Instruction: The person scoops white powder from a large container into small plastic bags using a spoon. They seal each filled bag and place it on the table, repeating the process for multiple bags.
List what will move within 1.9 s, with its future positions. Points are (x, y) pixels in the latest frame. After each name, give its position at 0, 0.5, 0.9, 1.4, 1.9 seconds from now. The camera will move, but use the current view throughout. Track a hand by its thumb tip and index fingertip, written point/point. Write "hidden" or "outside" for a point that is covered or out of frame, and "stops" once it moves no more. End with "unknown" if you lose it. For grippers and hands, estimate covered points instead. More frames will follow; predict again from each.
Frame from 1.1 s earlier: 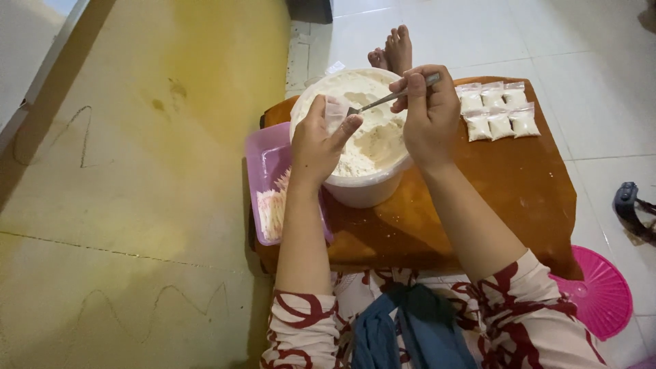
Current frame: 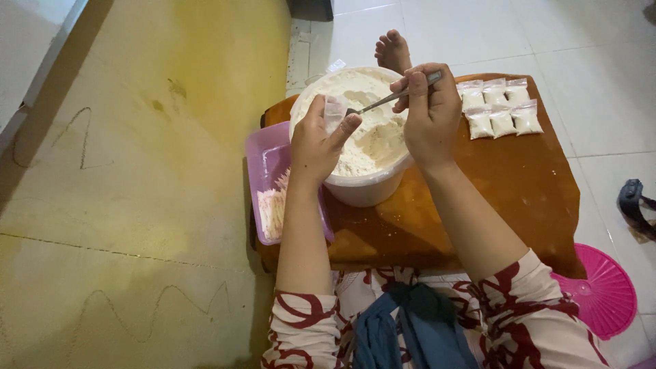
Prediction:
metal spoon: (393, 96) (392, 96) (386, 106) stops
left hand: (361, 117)/(342, 114) (357, 116)/(340, 114) (351, 116)/(337, 110) (358, 109)/(332, 100) (352, 117)/(336, 105)
right hand: (416, 73)/(409, 77) (416, 75)/(410, 77) (403, 87)/(397, 91) (394, 92)/(386, 95) (403, 83)/(396, 87)

